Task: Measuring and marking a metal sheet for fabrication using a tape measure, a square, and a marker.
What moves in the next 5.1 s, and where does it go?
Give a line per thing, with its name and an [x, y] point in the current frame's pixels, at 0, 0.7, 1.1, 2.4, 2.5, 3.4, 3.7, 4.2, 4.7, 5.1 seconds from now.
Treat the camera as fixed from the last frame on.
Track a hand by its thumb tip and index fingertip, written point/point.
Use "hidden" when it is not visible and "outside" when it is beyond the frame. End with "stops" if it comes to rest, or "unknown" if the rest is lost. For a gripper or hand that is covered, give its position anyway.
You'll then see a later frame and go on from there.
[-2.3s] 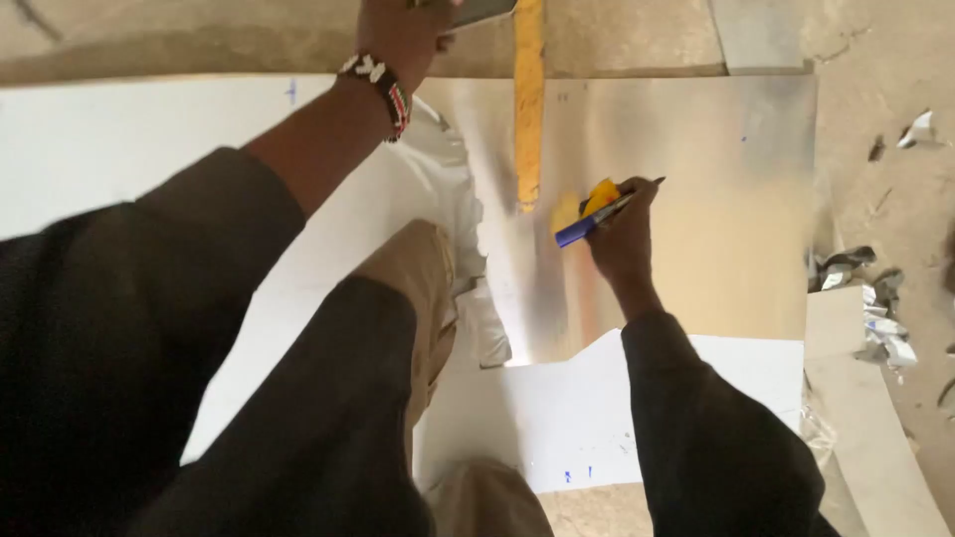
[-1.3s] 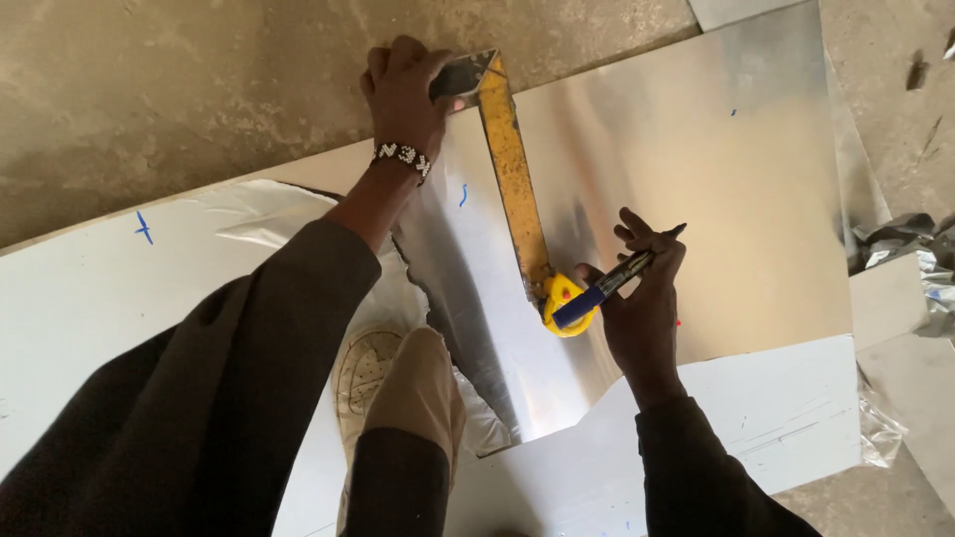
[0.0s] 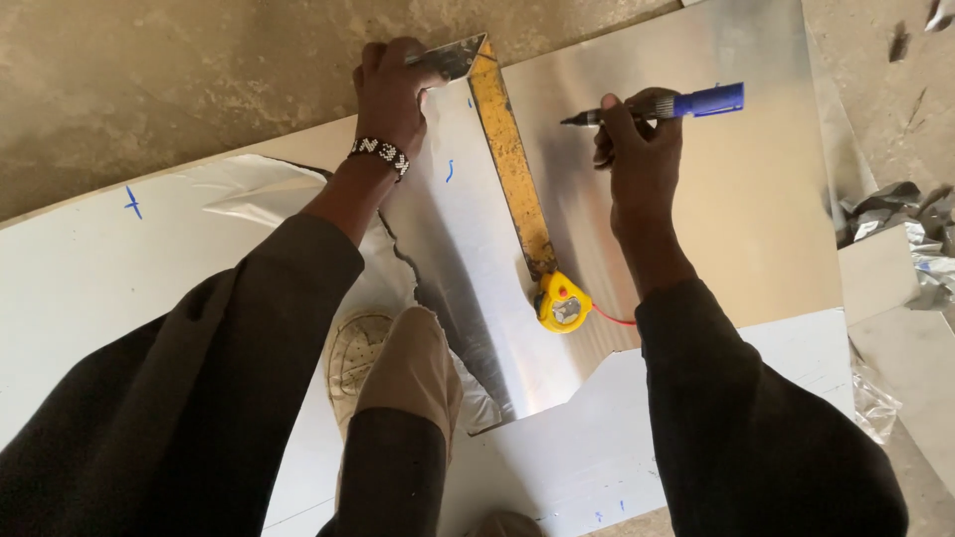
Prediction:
yellow try square with dark handle: [504, 142] [497, 139] [495, 139] [489, 136] [476, 134] [453, 179] stops
yellow tape measure with red strap: [563, 303] [563, 303] [563, 303] [563, 303] [558, 302] [535, 186] [509, 230] [468, 199] [448, 173] [439, 127]
blue marker pen: [654, 109] [575, 96] [549, 93] [618, 178] [610, 213] [575, 172] [614, 156] [708, 81] [768, 39] [738, 39]
left hand: [417, 95]/[443, 84] [414, 95]/[437, 86] [418, 91]/[438, 82] [402, 92]/[433, 78] [377, 120]/[412, 82] [556, 181]/[559, 167] [538, 189]/[539, 194] [507, 158]/[514, 181] [483, 131]/[472, 153] [460, 107]/[449, 111]
right hand: [607, 102]/[628, 110] [559, 95]/[564, 82] [543, 90]/[534, 74] [592, 194]/[590, 176] [569, 251]/[578, 226] [530, 217]/[526, 215] [561, 168]/[606, 155] [640, 78]/[680, 81] [699, 64]/[729, 44] [673, 63]/[705, 47]

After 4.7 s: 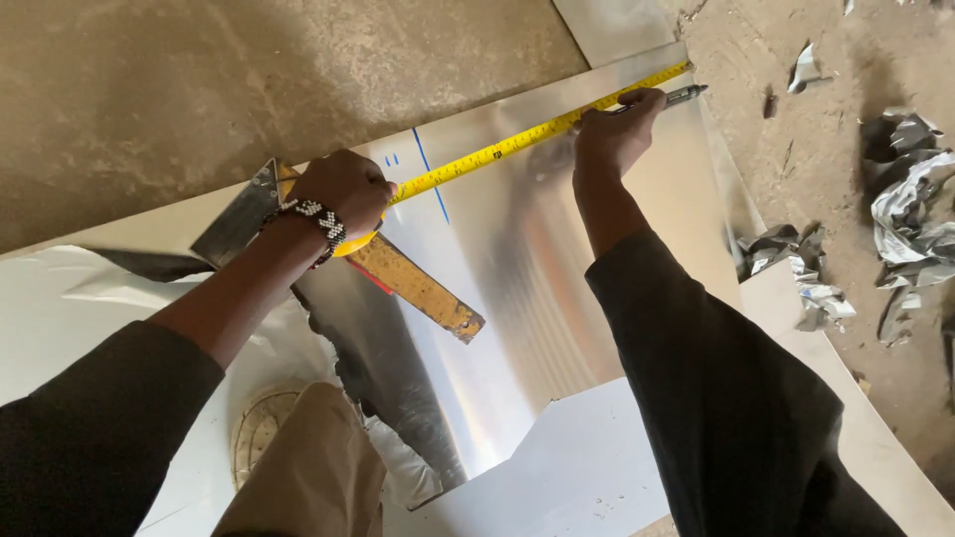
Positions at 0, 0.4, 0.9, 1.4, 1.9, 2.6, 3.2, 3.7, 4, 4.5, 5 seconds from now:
yellow tape measure with red strap: [354, 234] [338, 187] [331, 186] [322, 190] [321, 183] [299, 161] [304, 167] [311, 191] [219, 256] outside outside
blue marker pen: [657, 101] [630, 103] [617, 84] [604, 85] [606, 85] [591, 68] [519, 128] [534, 151] [581, 154] [514, 294] [491, 236]
left hand: [389, 189]/[379, 211] [362, 165]/[351, 167] [362, 151]/[365, 170] [361, 142]/[355, 172] [357, 144]/[356, 163] [350, 138]/[353, 150] [352, 144]/[355, 153] [352, 145]/[358, 159] [275, 180]/[268, 198] outside outside
right hand: [599, 121]/[623, 104] [575, 121]/[602, 110] [558, 107]/[587, 86] [550, 89]/[580, 82] [548, 99]/[575, 85] [539, 99]/[572, 66] [479, 175]/[484, 167] [482, 190]/[491, 178] [518, 171]/[531, 167] [473, 337]/[470, 322] [438, 267]/[447, 255]

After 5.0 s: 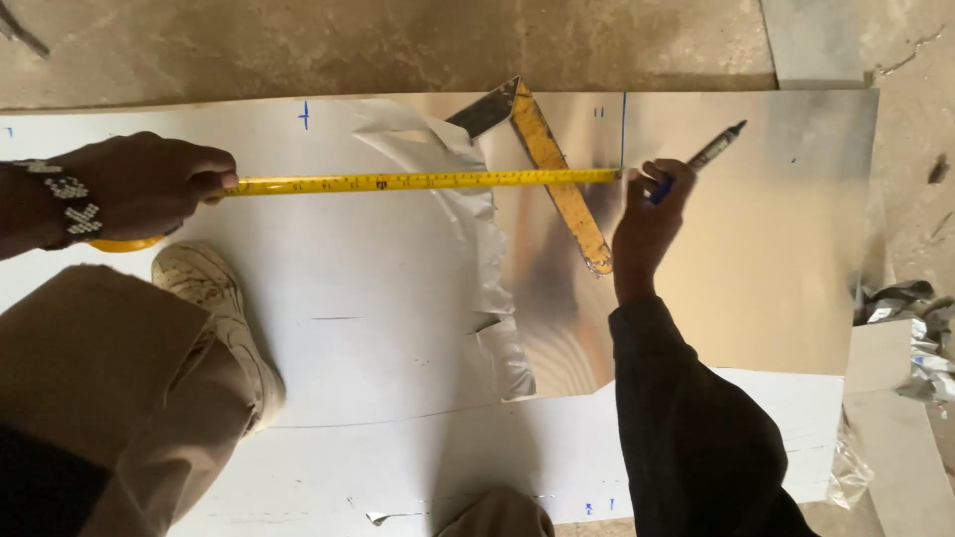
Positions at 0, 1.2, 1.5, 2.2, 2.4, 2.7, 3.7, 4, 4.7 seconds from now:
yellow try square with dark handle: [546, 154] [546, 154] [546, 154] [546, 154] [546, 154] [546, 154] [372, 143] [281, 157] [317, 154]
yellow tape measure with red strap: [131, 234] [234, 177] [237, 172] [255, 135] [257, 135] [237, 164] [392, 313] stops
blue marker pen: [698, 161] [652, 111] [650, 101] [647, 101] [641, 100] [641, 104] [364, 59] [270, 61] [313, 90]
left hand: [216, 183]/[210, 206] [282, 126]/[261, 155] [282, 120]/[266, 151] [292, 106]/[263, 113] [290, 109]/[264, 117] [285, 105]/[236, 128] [289, 78]/[264, 31] [226, 99]/[229, 56] [237, 88]/[228, 54]
right hand: [640, 179]/[658, 167] [605, 133]/[631, 119] [609, 124]/[625, 113] [606, 121]/[628, 108] [601, 122]/[622, 108] [601, 136]/[622, 113] [318, 126]/[328, 97] [227, 110]/[231, 90] [317, 86]/[321, 74]

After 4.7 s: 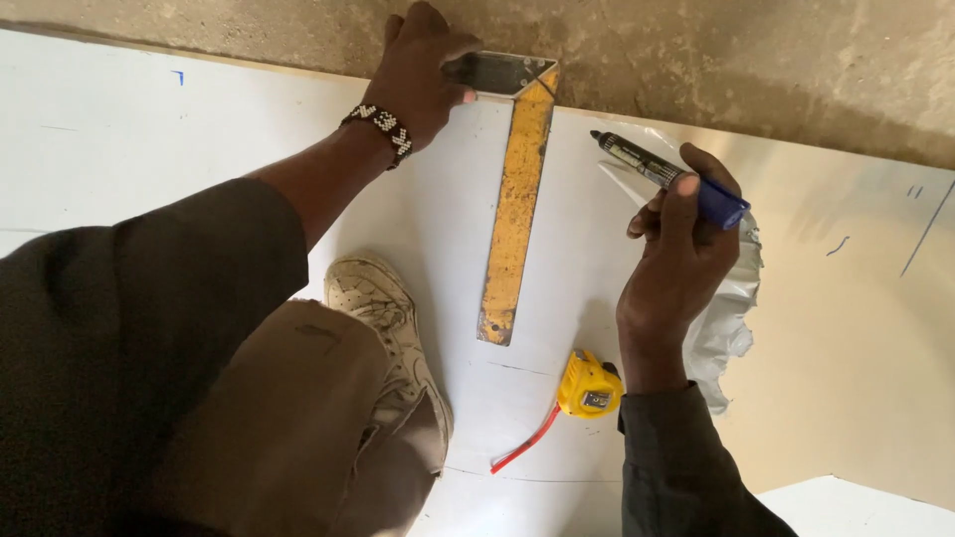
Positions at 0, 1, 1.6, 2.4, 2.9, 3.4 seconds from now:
blue marker pen: [668, 176] [626, 168] [618, 164] [619, 167] [602, 165] [590, 176]
left hand: [477, 98]/[481, 54] [451, 85]/[470, 57] [451, 85]/[475, 58] [457, 91]/[474, 59] stops
right hand: [690, 179]/[683, 153] [631, 182]/[634, 157] [622, 178]/[628, 152] [622, 180]/[630, 157] [601, 182]/[613, 155] [582, 193]/[591, 168]

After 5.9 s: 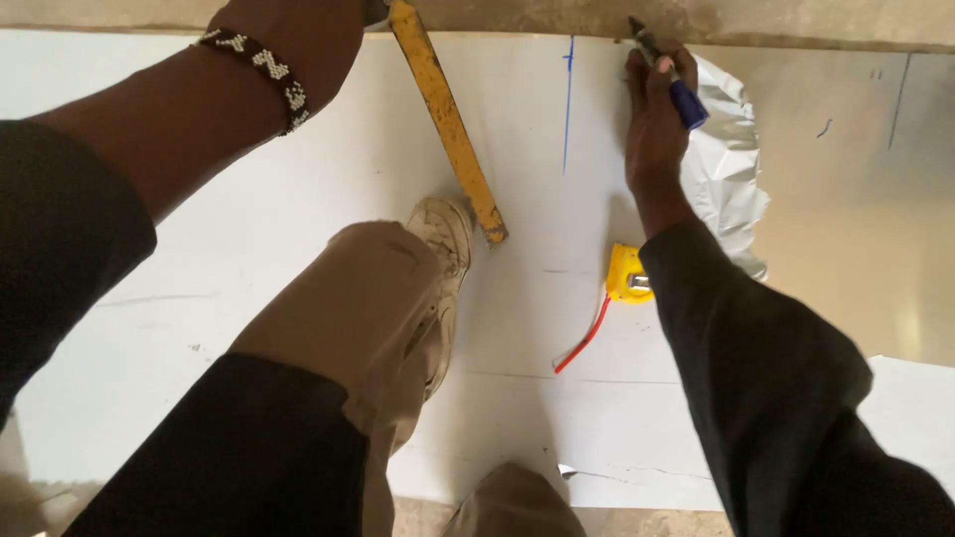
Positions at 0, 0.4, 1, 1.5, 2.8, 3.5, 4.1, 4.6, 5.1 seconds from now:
yellow try square with dark handle: hidden hidden [423, 280] [363, 231] stops
yellow tape measure with red strap: [630, 274] [630, 274] [607, 269] [329, 150] [278, 97] [228, 90] [228, 80] [228, 73] [212, 68]
blue marker pen: [667, 73] [664, 91] [626, 259] [349, 114] [589, 72] [582, 65] [574, 68] [574, 68] [570, 60]
right hand: [664, 59]/[661, 54] [655, 82]/[660, 60] [572, 271]/[606, 247] [310, 101]/[343, 86] [571, 61]/[580, 61] [564, 72]/[570, 56] [568, 70]/[565, 62] [580, 56]/[569, 67] [566, 62]/[557, 55]

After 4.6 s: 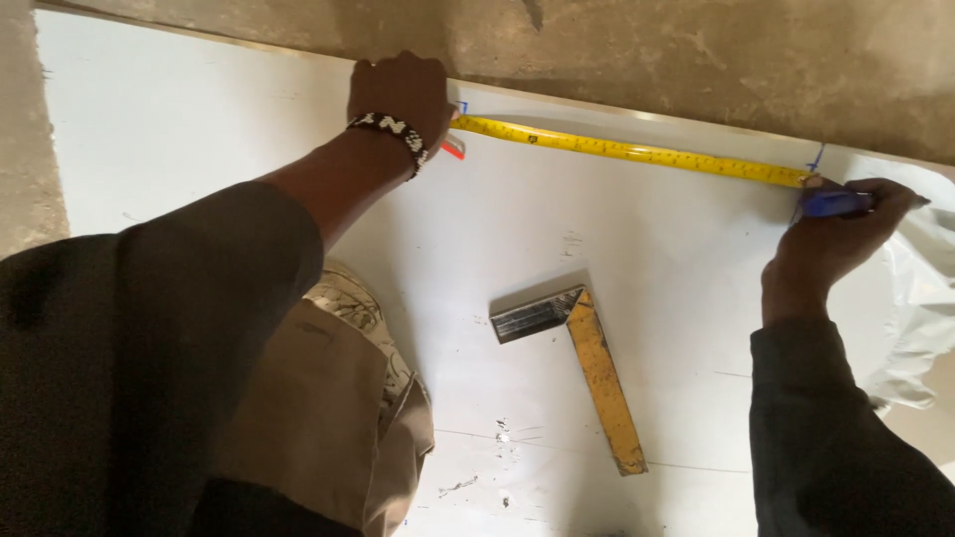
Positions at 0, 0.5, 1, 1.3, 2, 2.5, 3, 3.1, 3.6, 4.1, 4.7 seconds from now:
yellow try square with dark handle: [595, 362] [595, 362] [595, 362] [576, 339] [438, 138] [443, 130] [437, 135] [439, 140] [437, 140] [424, 145] [436, 138]
yellow tape measure with red strap: [406, 119] [410, 120] [418, 197] [504, 370] [547, 410] stops
blue marker pen: [858, 201] [871, 201] [875, 247] [615, 350] [652, 292] [604, 194] [570, 139] [563, 150] [550, 135] [510, 143] [515, 141]
left hand: [458, 109]/[431, 105] [453, 111]/[421, 101] [492, 180]/[442, 196] [535, 320]/[515, 314] [387, 76]/[399, 41] [414, 69]/[418, 9] [400, 64]/[424, 16] [400, 62]/[422, 18] [382, 61]/[415, 20] [374, 67]/[404, 27] [381, 60]/[406, 11]
right hand: [867, 189]/[855, 201] [856, 197]/[858, 193] [851, 237]/[861, 234] [588, 345]/[598, 351] [618, 289]/[631, 283] [569, 183]/[584, 183] [548, 130]/[562, 98] [544, 140]/[556, 104] [534, 128]/[558, 129] [495, 143]/[505, 132] [502, 143]/[513, 133]

